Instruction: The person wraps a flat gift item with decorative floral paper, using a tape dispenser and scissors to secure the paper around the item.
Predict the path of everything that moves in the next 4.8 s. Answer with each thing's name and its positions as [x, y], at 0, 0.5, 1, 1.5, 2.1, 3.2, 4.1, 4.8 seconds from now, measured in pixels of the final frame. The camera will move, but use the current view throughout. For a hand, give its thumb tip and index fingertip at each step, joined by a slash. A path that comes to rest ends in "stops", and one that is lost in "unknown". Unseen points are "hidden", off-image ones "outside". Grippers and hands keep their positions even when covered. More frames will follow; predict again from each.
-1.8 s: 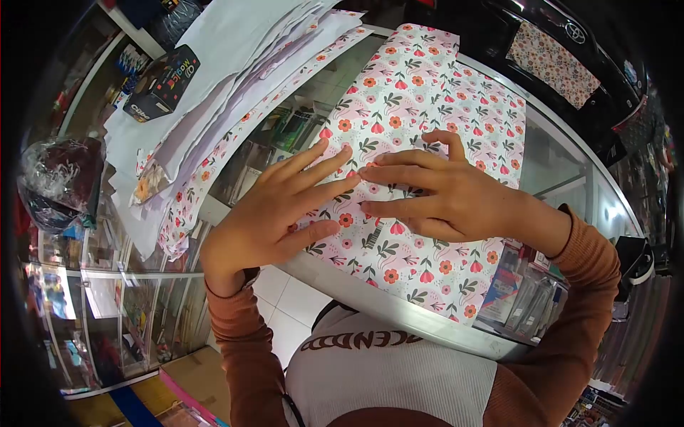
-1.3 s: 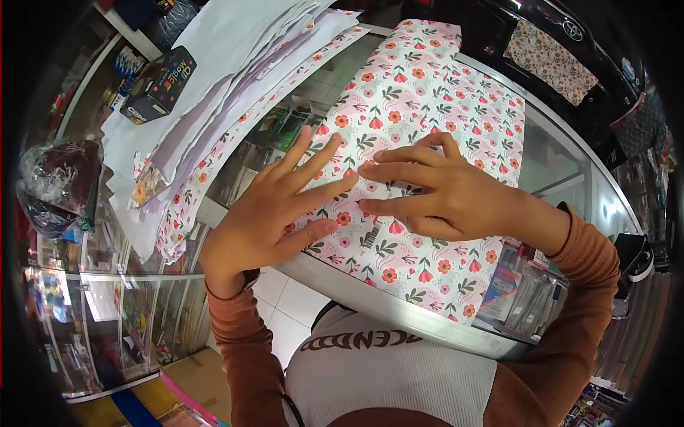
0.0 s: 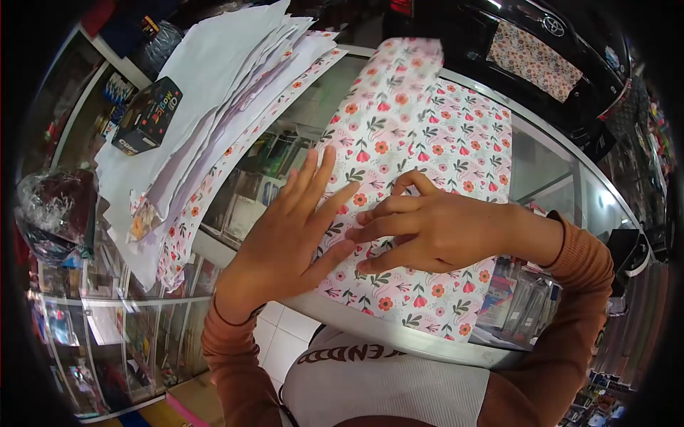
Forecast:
folded floral wrapping paper sheet: [411, 194] [413, 198] [409, 194] [393, 196] [393, 198] [403, 190] [402, 186] [404, 178]
left hand: [348, 241]/[350, 185] [351, 247]/[352, 186] [347, 246]/[357, 183] [341, 191]/[338, 139] [327, 226]/[333, 161] [330, 226]/[328, 162] [330, 196]/[323, 140] [330, 225]/[344, 165]
right hand: [398, 265]/[371, 270] [335, 178]/[312, 131] [372, 91]/[365, 62] [356, 111]/[347, 80] [355, 113]/[348, 79] [368, 97]/[360, 72] [366, 98]/[367, 65] [372, 137]/[354, 95]

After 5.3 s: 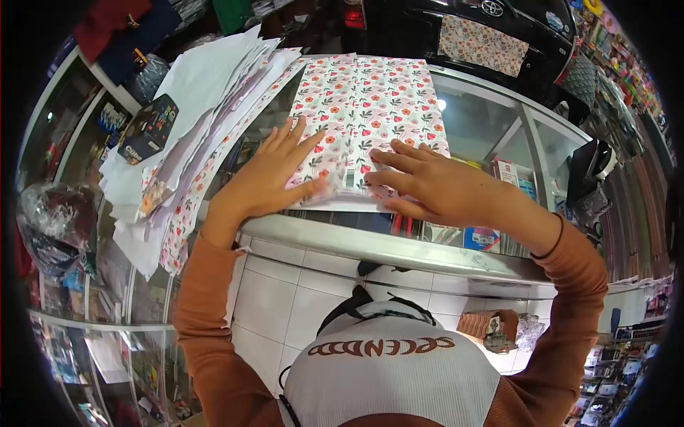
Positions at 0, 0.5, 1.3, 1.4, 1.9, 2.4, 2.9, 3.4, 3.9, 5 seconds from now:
folded floral wrapping paper sheet: [368, 126] [387, 134] [359, 120] [359, 120] [358, 123] [356, 125] [356, 124] [357, 126] [358, 122] [354, 121]
left hand: [324, 186]/[320, 133] [323, 182]/[322, 136] [328, 141]/[331, 105] [325, 139]/[326, 105] unknown
right hand: [388, 205]/[376, 177] [475, 144]/[458, 126] [353, 142]/[342, 107] [351, 154]/[341, 116] unknown

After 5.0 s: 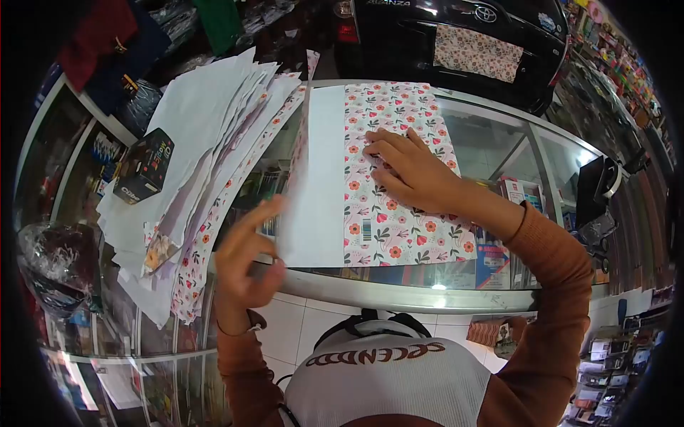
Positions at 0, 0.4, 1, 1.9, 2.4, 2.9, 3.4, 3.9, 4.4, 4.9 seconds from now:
left hand: [278, 255]/[270, 254] [332, 243]/[333, 205] [335, 256]/[352, 196] [338, 236]/[331, 177] [331, 242]/[322, 178] [328, 240]/[314, 175] [328, 243]/[317, 178] stops
right hand: [379, 176]/[372, 152] [382, 168]/[370, 149] [381, 172]/[373, 156] [371, 183]/[373, 147] [373, 183]/[373, 148] [374, 184]/[374, 150] [373, 183]/[374, 149] [374, 182]/[373, 149] [302, 177]/[288, 154] [313, 122]/[304, 102]

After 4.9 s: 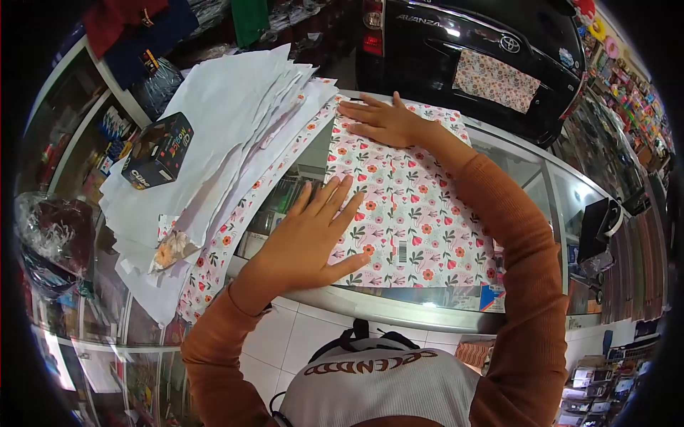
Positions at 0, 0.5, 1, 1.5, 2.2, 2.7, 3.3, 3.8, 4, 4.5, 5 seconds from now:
folded floral wrapping paper sheet: [405, 189] [433, 205] [434, 203] [433, 204] [429, 205] [425, 206] [413, 212] [435, 214] [426, 211] [450, 214] [446, 214]
right hand: [349, 134]/[339, 111] [391, 140]/[383, 111] [379, 189]/[366, 159] [376, 205]/[362, 166] [390, 132]/[376, 114] [383, 127]/[374, 106] [376, 138]/[368, 110] unknown

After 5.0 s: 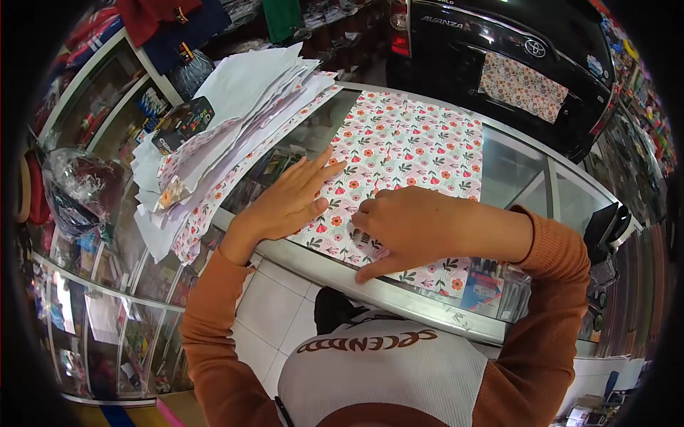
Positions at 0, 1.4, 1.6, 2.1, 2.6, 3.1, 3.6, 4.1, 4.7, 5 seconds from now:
folded floral wrapping paper sheet: [397, 186] [398, 176] [397, 176] [402, 171] [399, 171] [401, 171] [397, 172] [392, 159] stops
left hand: [329, 201]/[341, 164] [337, 221]/[347, 174] [337, 228]/[346, 171] [356, 232]/[370, 185] [361, 160]/[365, 130] [364, 145]/[357, 107] [365, 145]/[353, 106] [352, 138]/[364, 119] [348, 240]/[354, 169] [347, 238]/[350, 169]
right hand: [367, 275]/[376, 229] [406, 248]/[395, 202] [410, 249]/[396, 205] [394, 186]/[388, 168] [388, 142]/[394, 114] [383, 139]/[395, 110] [388, 129]/[394, 108] [355, 219]/[350, 175] [354, 219]/[360, 168] [353, 222]/[359, 167]

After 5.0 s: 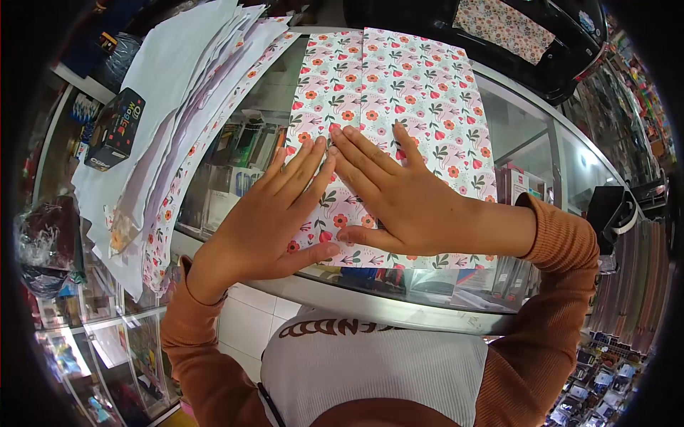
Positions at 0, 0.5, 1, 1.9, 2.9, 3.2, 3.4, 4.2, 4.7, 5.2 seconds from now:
folded floral wrapping paper sheet: [388, 137] [388, 135] [388, 137] [388, 139] [387, 137] [386, 137] [378, 140] [376, 158] [382, 151] [384, 155]
left hand: [341, 252]/[330, 158] [336, 247]/[323, 157] [333, 243]/[322, 157] [334, 241]/[322, 156] [345, 276]/[335, 214] [364, 314]/[357, 253] [364, 312]/[356, 251] [361, 321]/[359, 255] [357, 321]/[361, 256] [347, 321]/[361, 258]
right hand: [345, 232]/[341, 152] [344, 239]/[340, 150] [344, 237]/[338, 149] [347, 238]/[337, 149] [346, 242]/[338, 151] [346, 230]/[337, 152] [342, 245]/[302, 196] [307, 165]/[275, 145] [303, 66]/[287, 46] [300, 68]/[281, 40]

